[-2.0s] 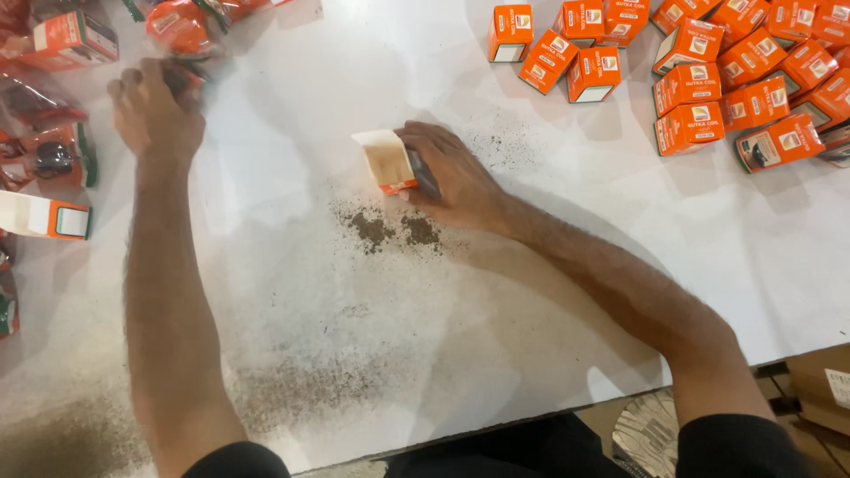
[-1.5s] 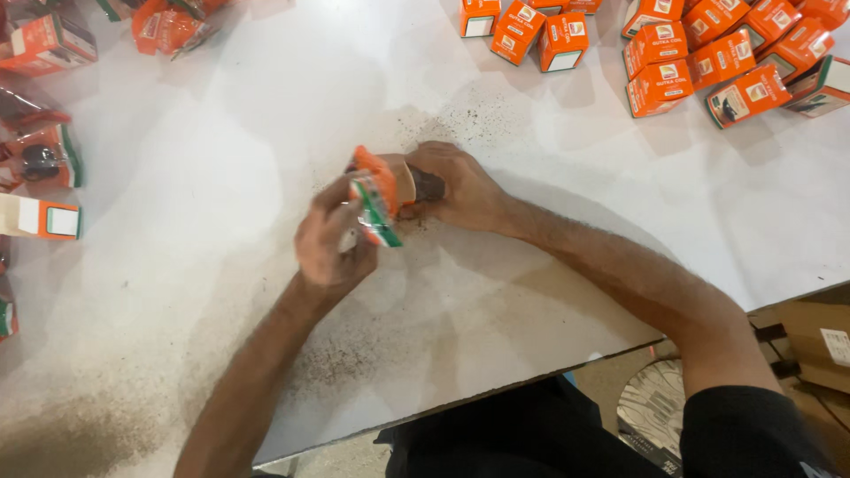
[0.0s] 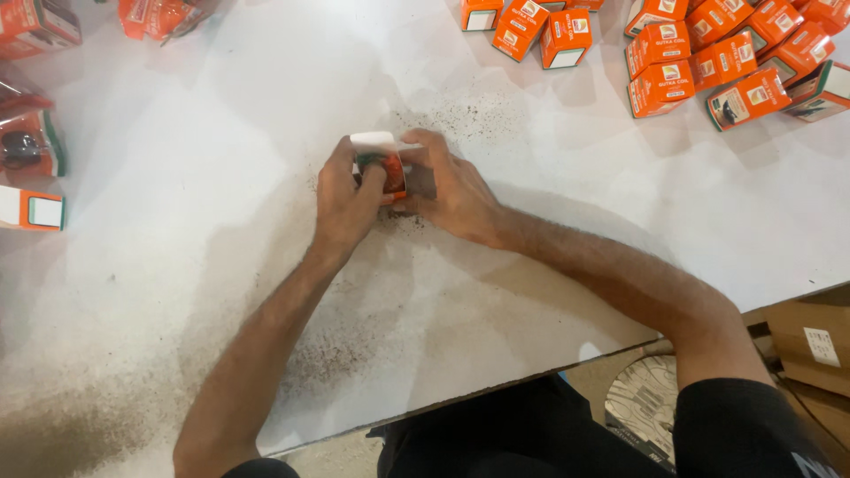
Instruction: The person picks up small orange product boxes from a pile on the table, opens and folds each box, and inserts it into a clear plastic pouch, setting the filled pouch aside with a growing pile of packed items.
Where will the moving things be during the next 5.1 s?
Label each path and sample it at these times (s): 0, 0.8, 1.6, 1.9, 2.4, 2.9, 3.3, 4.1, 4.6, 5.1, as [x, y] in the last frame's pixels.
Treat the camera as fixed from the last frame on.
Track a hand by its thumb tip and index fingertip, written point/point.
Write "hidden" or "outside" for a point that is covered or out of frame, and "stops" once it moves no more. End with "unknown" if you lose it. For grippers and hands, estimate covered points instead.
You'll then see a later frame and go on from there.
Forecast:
small orange product box: hidden hidden hidden hidden hidden outside [364, 91] [420, 190] [413, 182] [406, 184]
orange and clear plastic pouch: [157, 16] [157, 16] [157, 16] [157, 16] [157, 16] [157, 16] [234, 83] [373, 220] [409, 199] [404, 184]
left hand: [372, 166]/[378, 151] [376, 170]/[376, 165] [395, 198]/[387, 187] [396, 210]/[388, 197] [384, 199]/[370, 170] [283, 110]/[270, 80] [257, 113]/[241, 90] [369, 218]/[360, 218] [418, 229]/[411, 207] [420, 204]/[412, 187]
right hand: [401, 206]/[402, 143] [405, 205]/[392, 169] [404, 201]/[413, 162] [395, 210]/[383, 147] unknown

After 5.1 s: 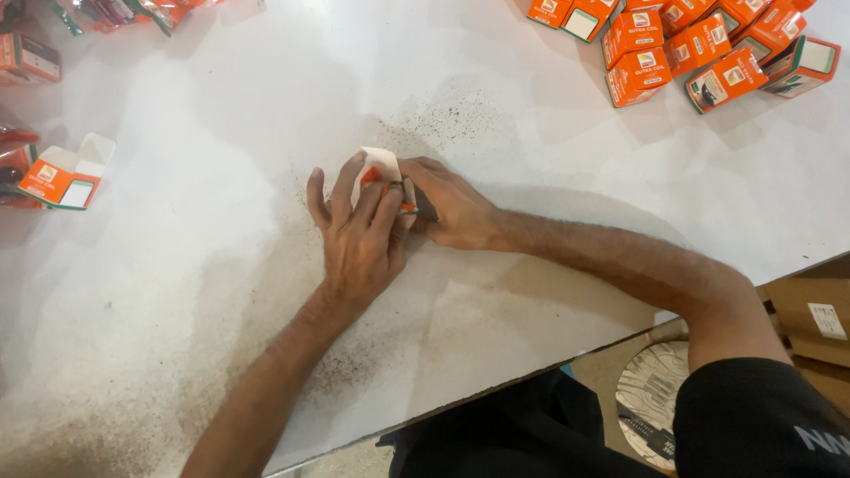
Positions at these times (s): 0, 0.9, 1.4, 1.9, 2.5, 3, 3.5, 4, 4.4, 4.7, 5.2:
small orange product box: [396, 190] [386, 191] [381, 188] [390, 194] [395, 197] outside stops
small orange product box: hidden hidden hidden hidden hidden hidden [474, 0] [429, 64] [386, 115] [391, 180] [380, 176]
orange and clear plastic pouch: hidden hidden hidden hidden hidden hidden hidden outside [304, 106] [376, 196] [376, 181]
left hand: [408, 208]/[399, 192] [379, 191]/[380, 184] [378, 181]/[377, 174] [377, 189]/[385, 171] [402, 224]/[391, 215] [369, 79]/[358, 44] [447, 18]/outside outside [319, 114]/[295, 79] [367, 206]/[364, 192] [367, 179]/[365, 169]
right hand: [404, 227]/[388, 168] [400, 222]/[390, 146] [405, 221]/[389, 177] [405, 219]/[404, 191] [407, 220]/[400, 172] [425, 135]/[434, 66] [454, 42]/outside [429, 102]/[441, 54] [399, 155]/[392, 89] [391, 212]/[372, 161] [386, 214]/[375, 159]

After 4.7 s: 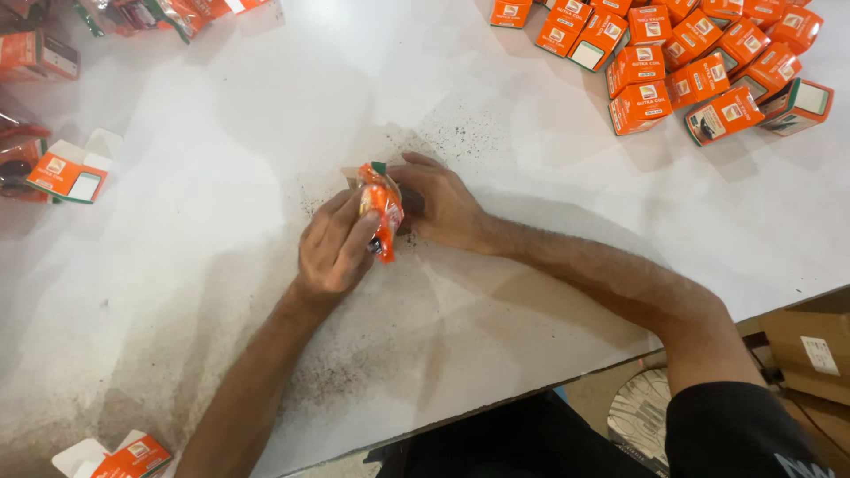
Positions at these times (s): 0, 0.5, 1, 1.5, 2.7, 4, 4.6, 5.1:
small orange product box: [396, 194] [385, 190] [367, 191] [377, 196] [460, 72] [527, 30] stops
small orange product box: [69, 174] [69, 174] [69, 174] [69, 174] [69, 174] [388, 202] [374, 200] [359, 199]
left hand: [370, 217]/[369, 204] [372, 191]/[370, 181] [370, 194]/[367, 182] [365, 191]/[371, 173] [114, 182]/[21, 145] [370, 226]/[345, 214] [356, 199]/[344, 178] [364, 199]/[360, 186]
right hand: [393, 225]/[377, 174] [388, 226]/[380, 172] [392, 220]/[379, 178] [390, 219]/[387, 194] [397, 173]/[412, 106] [386, 223]/[360, 175] [379, 232]/[362, 178] [391, 226]/[379, 189]

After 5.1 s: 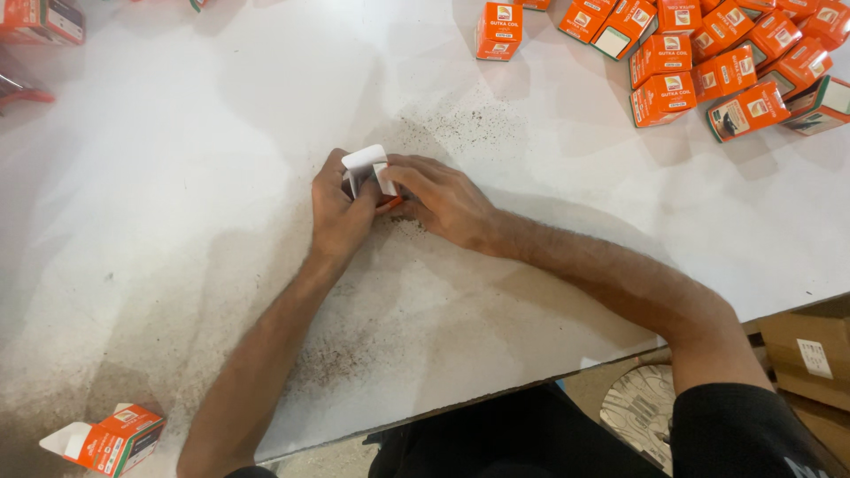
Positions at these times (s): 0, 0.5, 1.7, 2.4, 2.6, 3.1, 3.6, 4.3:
small orange product box: [372, 182] [378, 184] outside stops
small orange product box: hidden hidden outside [402, 90] [406, 117] [405, 148] [396, 158] [390, 155]
orange and clear plastic pouch: hidden hidden hidden [273, 19] [323, 109] [401, 163] [382, 164] hidden
left hand: [374, 182]/[371, 169] [366, 185]/[368, 161] outside [272, 45]/[266, 2] [331, 116]/[322, 87] [407, 182]/[407, 152] [385, 158]/[376, 143] [366, 148]/[379, 148]
right hand: [400, 211]/[390, 173] [395, 214]/[388, 182] [441, 73]/[455, 15] [394, 138]/[413, 52] [400, 154]/[402, 91] [407, 185]/[400, 142] [398, 190]/[396, 134] [403, 184]/[395, 147]

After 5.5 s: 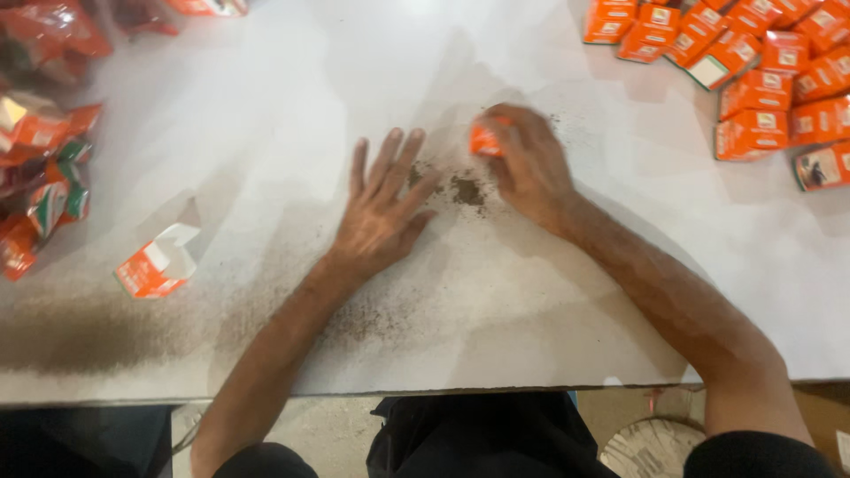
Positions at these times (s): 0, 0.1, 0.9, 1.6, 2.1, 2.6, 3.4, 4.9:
small orange product box: [491, 135] [528, 99] [592, 42] stops
small orange product box: [157, 266] [157, 266] [435, 114] [455, 137] [459, 139] [451, 144] [437, 151] [542, 7]
small orange product box: hidden hidden outside outside outside outside outside [431, 32]
orange and clear plastic pouch: hidden hidden outside [335, 89] [453, 153] [441, 155] hidden hidden
left hand: [423, 209]/[435, 164] [352, 206]/[347, 156] outside [344, 111]/[322, 71] [457, 179]/[453, 149] [440, 149]/[422, 117] [431, 144]/[440, 139] [393, 92]/[394, 67]
right hand: [488, 157]/[481, 116] [501, 133]/[512, 86] [430, 150]/[446, 90] [444, 169]/[453, 118] [453, 181]/[456, 134] [451, 191]/[453, 134] [449, 183]/[444, 143] [466, 141]/[495, 75]

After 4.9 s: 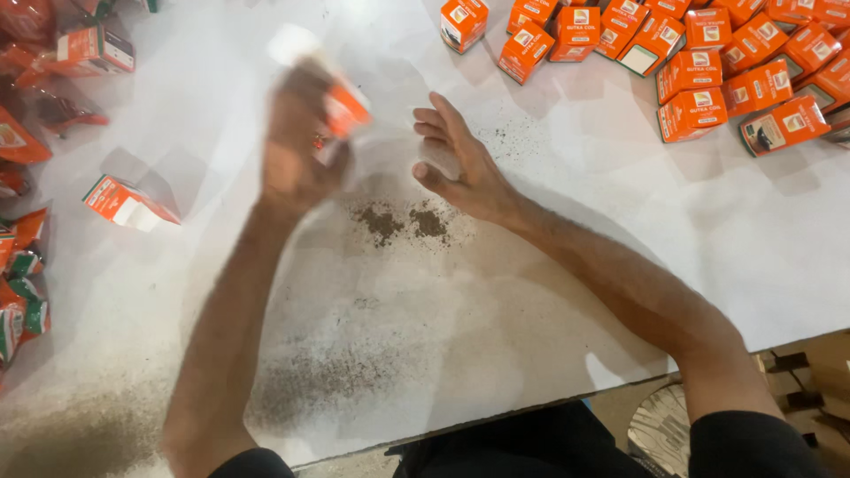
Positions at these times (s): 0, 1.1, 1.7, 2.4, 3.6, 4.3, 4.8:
small orange product box: [335, 98] [419, 180] [406, 183] [426, 194] outside hidden hidden
orange and clear plastic pouch: [320, 139] [410, 183] hidden hidden hidden hidden hidden
left hand: [337, 133]/[330, 112] [404, 184]/[398, 172] [394, 169]/[395, 165] [392, 199]/[404, 174] [371, 189]/[358, 161] [352, 158]/[332, 138] [356, 170]/[341, 156]
right hand: [418, 168]/[433, 97] [411, 207]/[405, 158] [426, 195]/[403, 163] [412, 195]/[420, 153] outside [449, 136]/[456, 102] [461, 141]/[467, 107]

